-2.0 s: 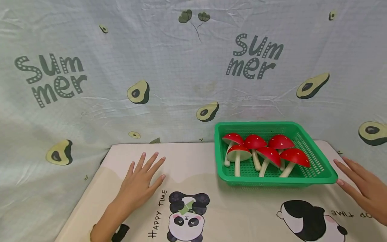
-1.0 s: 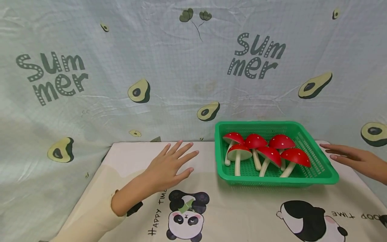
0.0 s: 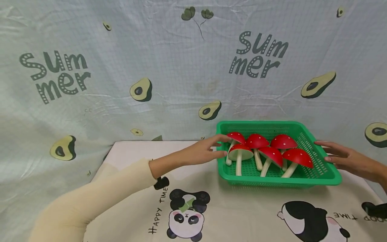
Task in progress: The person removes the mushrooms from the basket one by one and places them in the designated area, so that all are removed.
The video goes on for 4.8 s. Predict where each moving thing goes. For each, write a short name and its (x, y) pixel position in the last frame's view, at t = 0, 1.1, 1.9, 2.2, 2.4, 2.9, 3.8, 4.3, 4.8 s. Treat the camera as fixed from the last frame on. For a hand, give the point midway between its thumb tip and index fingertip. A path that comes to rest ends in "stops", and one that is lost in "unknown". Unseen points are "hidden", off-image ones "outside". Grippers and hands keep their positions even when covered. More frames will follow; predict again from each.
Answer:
red-capped toy mushroom: (240, 155) (240, 155) (240, 155) (240, 154) (240, 154) (241, 153) (246, 152) (248, 155) (250, 153)
left hand: (227, 147) (238, 131) (241, 146) (243, 148) (244, 149) (245, 149) (253, 150) (259, 152) (255, 149)

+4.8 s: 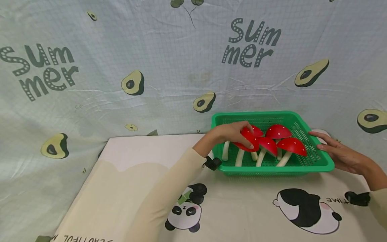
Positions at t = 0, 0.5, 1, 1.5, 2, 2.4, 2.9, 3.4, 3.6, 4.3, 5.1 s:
red-capped toy mushroom: (245, 144) (238, 132) (231, 130) (227, 130) (215, 132) (204, 134) (192, 136) (185, 140) (182, 141) (176, 140) (169, 138)
left hand: (250, 140) (242, 122) (235, 122) (231, 124) (219, 127) (207, 128) (196, 130) (188, 135) (185, 136) (179, 136) (172, 134)

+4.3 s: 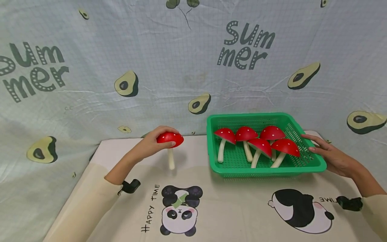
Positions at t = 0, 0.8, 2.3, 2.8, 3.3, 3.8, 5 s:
red-capped toy mushroom: (171, 143) (164, 140) (157, 138) (158, 137) (159, 139) (156, 139) (158, 136)
left hand: (174, 138) (167, 136) (160, 134) (161, 133) (162, 135) (156, 135) (162, 122)

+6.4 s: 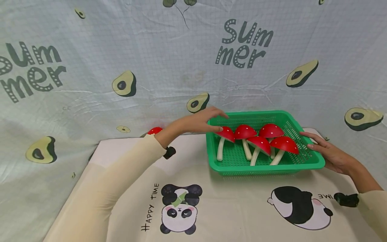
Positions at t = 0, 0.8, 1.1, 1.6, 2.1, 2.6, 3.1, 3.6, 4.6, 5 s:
red-capped toy mushroom: (258, 147) (258, 147) (258, 147) (258, 147) (258, 147) (258, 147) (258, 147) (258, 147) (259, 144) (257, 135)
left hand: (222, 124) (240, 133) (245, 133) (255, 135) (260, 140) (265, 142) (267, 147) (267, 148) (268, 145) (267, 135)

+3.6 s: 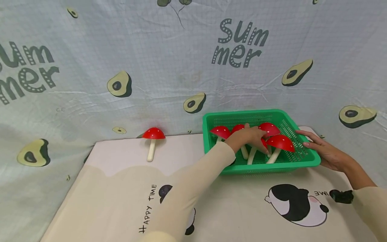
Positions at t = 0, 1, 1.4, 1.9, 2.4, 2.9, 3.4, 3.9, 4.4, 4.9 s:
red-capped toy mushroom: (255, 147) (256, 143) (254, 134) (243, 132) (224, 132) (220, 135) (207, 135) (194, 135) (180, 133) (177, 132)
left hand: (264, 147) (265, 144) (264, 134) (251, 128) (233, 127) (225, 132) (216, 131) (201, 132) (188, 129) (183, 128)

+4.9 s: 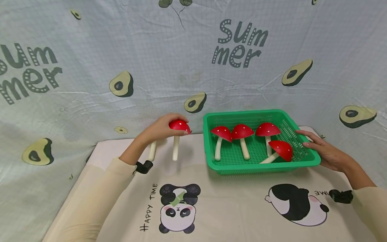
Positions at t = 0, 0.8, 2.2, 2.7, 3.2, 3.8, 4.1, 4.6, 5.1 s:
left hand: (184, 128) (185, 131) (181, 130) (181, 131) (180, 132) (181, 133) (181, 133) (179, 132) (179, 135)

